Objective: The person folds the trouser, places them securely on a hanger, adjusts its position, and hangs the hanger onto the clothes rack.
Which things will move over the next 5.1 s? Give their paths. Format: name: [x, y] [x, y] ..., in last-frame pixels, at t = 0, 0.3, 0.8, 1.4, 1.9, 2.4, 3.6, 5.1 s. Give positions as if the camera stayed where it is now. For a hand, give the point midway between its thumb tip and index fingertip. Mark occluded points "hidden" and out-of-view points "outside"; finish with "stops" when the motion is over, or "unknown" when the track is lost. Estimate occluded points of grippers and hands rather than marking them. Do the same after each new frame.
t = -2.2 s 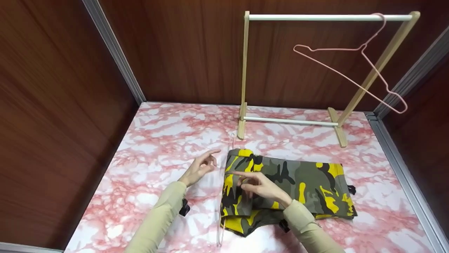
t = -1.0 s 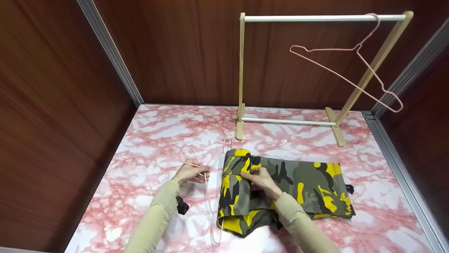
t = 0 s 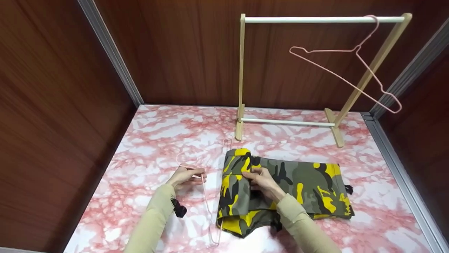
yellow and green camouflage trousers: [285, 188] [285, 187] [283, 187] [279, 184] [264, 187] [262, 182] [258, 180] [258, 188]
pink wire hanger: [210, 182] [211, 182] [212, 182] [213, 179] [211, 175] [214, 173] [210, 176] [210, 179]
right hand: [246, 171] [247, 170] [240, 165] [230, 153] [241, 149] [263, 152] [275, 151] [276, 157]

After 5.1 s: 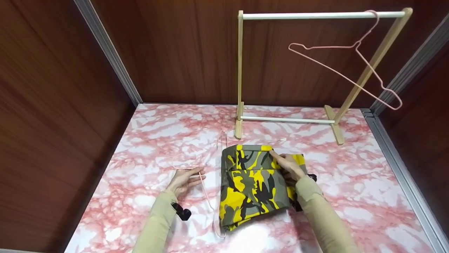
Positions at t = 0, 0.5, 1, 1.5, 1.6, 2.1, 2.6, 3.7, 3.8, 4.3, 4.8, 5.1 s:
yellow and green camouflage trousers: [257, 186] [258, 187] [257, 187] [257, 186] [257, 186] [258, 187] [258, 185] [268, 177] [269, 177] [273, 184] [272, 188] [271, 189]
pink wire hanger: [210, 178] [210, 178] [210, 179] [209, 178] [209, 178] [209, 179] [208, 178] [217, 177] [217, 177] stops
right hand: [275, 154] [276, 159] [273, 151] [271, 146] [272, 145] [275, 167] [273, 162] [294, 149] [296, 148] [304, 158] [305, 169] [308, 175]

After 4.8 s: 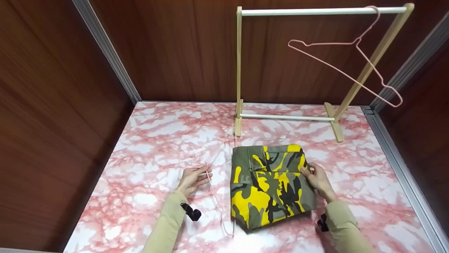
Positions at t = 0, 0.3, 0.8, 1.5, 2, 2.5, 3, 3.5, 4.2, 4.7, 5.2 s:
right hand: [304, 167] [307, 173] [304, 169] [309, 175] [298, 152] [302, 150] [300, 147] [302, 149] [302, 147] [308, 168] [306, 189]

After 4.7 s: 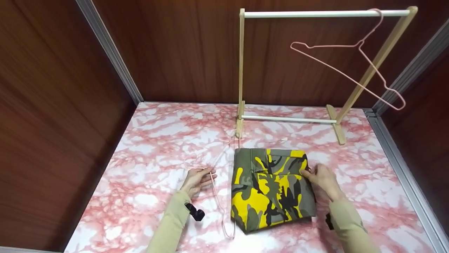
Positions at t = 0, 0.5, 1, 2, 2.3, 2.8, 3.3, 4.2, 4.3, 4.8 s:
right hand: [309, 171] [307, 192] [310, 192] [303, 200] [306, 198] [307, 199] [307, 169] [301, 163] [302, 162] [302, 160]

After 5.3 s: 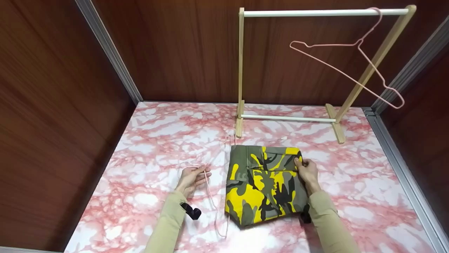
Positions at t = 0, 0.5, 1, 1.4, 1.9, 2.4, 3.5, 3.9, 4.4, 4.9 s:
yellow and green camouflage trousers: [266, 184] [265, 184] [264, 180] [263, 174] [261, 165] [259, 151] [257, 126] [260, 119] [261, 111] [260, 109]
pink wire hanger: [215, 176] [215, 173] [218, 162] [221, 148] [227, 131] [239, 112] [256, 75] [257, 66] [262, 57] [262, 56]
left hand: [210, 164] [211, 160] [214, 148] [220, 135] [228, 117] [239, 97] [261, 58] [264, 48] [267, 33] [267, 31]
right hand: [300, 159] [301, 161] [303, 165] [304, 165] [300, 160] [296, 155] [289, 139] [288, 131] [284, 126] [281, 124]

